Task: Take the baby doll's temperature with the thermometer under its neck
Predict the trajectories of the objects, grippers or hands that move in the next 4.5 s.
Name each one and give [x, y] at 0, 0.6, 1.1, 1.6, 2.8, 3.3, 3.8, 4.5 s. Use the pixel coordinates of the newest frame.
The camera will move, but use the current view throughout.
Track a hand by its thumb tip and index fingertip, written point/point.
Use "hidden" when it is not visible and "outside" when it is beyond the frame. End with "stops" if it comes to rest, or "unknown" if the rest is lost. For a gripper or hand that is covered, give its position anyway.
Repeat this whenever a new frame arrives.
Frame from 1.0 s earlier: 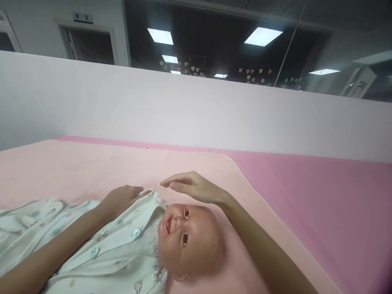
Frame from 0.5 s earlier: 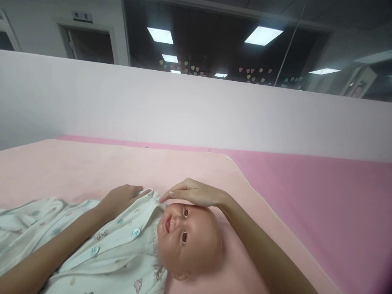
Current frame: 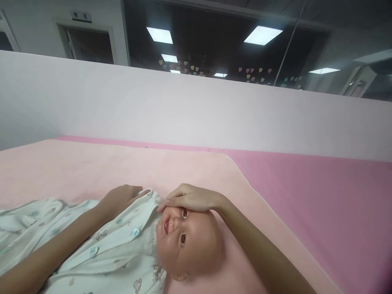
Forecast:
white patterned baby onesie: [100, 248] [100, 248] [100, 248] [100, 248] [74, 220] [90, 212] [54, 231] outside
left hand: [150, 190]/[139, 202] [150, 190]/[139, 203] [150, 192]/[139, 202] [150, 191]/[138, 202] [148, 232]/[148, 228] [136, 199]/[141, 191] [131, 193]/[140, 188] [128, 216]/[143, 212]
right hand: [165, 202]/[158, 211] [164, 204]/[158, 213] [165, 202]/[162, 214] [164, 201]/[162, 213] [150, 222]/[160, 223] unknown

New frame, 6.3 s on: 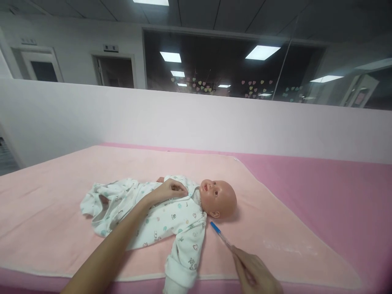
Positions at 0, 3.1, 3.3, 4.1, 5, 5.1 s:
white patterned baby onesie: [156, 216] [170, 207] stops

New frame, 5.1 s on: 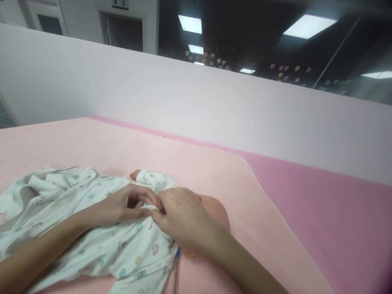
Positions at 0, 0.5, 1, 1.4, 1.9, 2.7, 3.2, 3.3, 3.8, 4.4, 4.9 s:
left hand: [152, 211]/[154, 209] [152, 210]/[157, 199] [150, 213]/[157, 198] [150, 213]/[158, 200] [151, 214]/[158, 200] [151, 213]/[159, 199] [152, 215]/[159, 207] [152, 217]/[158, 209] [152, 214]/[163, 184] [150, 214]/[163, 188] [149, 215]/[162, 191]
right hand: [158, 210]/[164, 214] [156, 208]/[163, 216] [157, 208]/[166, 219] [158, 209]/[166, 221] [159, 209]/[169, 221] [157, 210]/[167, 223] [158, 213]/[166, 224] [159, 214]/[164, 223] [156, 214]/[162, 224] [157, 217]/[157, 224] [157, 217]/[155, 222]

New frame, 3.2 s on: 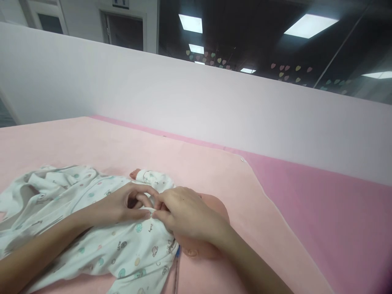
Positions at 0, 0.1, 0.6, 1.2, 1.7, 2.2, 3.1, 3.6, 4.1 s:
white patterned baby onesie: [104, 236] [104, 236] [103, 237] [102, 237] [100, 238] [87, 249] [91, 236] [92, 228] [87, 222]
left hand: [152, 214]/[159, 206] [152, 216]/[158, 208] [152, 213]/[163, 183] [150, 213]/[163, 187] [149, 214]/[162, 190] [145, 214]/[159, 190] unknown
right hand: [158, 212]/[166, 222] [159, 213]/[164, 222] [156, 213]/[162, 222] [157, 216]/[157, 223] [157, 216]/[154, 220] [159, 208]/[153, 215] [133, 219]/[129, 218] [126, 223]/[125, 215] [129, 226]/[126, 227]

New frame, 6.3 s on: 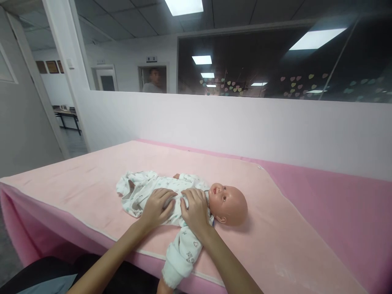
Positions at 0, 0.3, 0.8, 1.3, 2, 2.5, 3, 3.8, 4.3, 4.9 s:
thermometer with blue cap: [216, 222] [216, 222] [216, 222] [216, 222] [216, 222] [216, 222] [216, 222] [214, 186] [225, 178] [224, 214]
left hand: [172, 200]/[177, 196] [163, 202]/[169, 195] [164, 201]/[168, 197] [164, 202]/[171, 198] [161, 199]/[167, 199] [165, 200]/[167, 197] [164, 187]/[162, 187] [200, 185]/[200, 190] [203, 196]/[204, 196] [197, 196]/[200, 196]
right hand: [184, 199]/[180, 194] [169, 201]/[168, 198] [169, 198]/[169, 200] [170, 197]/[169, 201] [170, 196]/[170, 198] [173, 196]/[169, 196] [217, 245]/[218, 245] [247, 165]/[266, 189] [243, 160]/[264, 179] [245, 201]/[258, 231]

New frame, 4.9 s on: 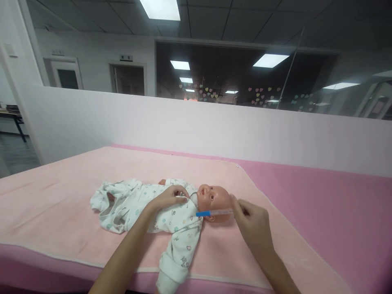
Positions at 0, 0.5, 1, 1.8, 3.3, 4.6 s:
thermometer with blue cap: [214, 212] [210, 235] [210, 234] stops
left hand: [186, 200]/[189, 199] [186, 199]/[189, 199] [182, 195]/[185, 196] [184, 196]/[186, 195] [168, 200]/[172, 191] [171, 204]/[172, 198]
right hand: [231, 198]/[243, 222] [221, 242]/[221, 253] [183, 194]/[176, 190] [187, 196]/[182, 190] [172, 202]/[170, 203] [173, 202]/[172, 206]

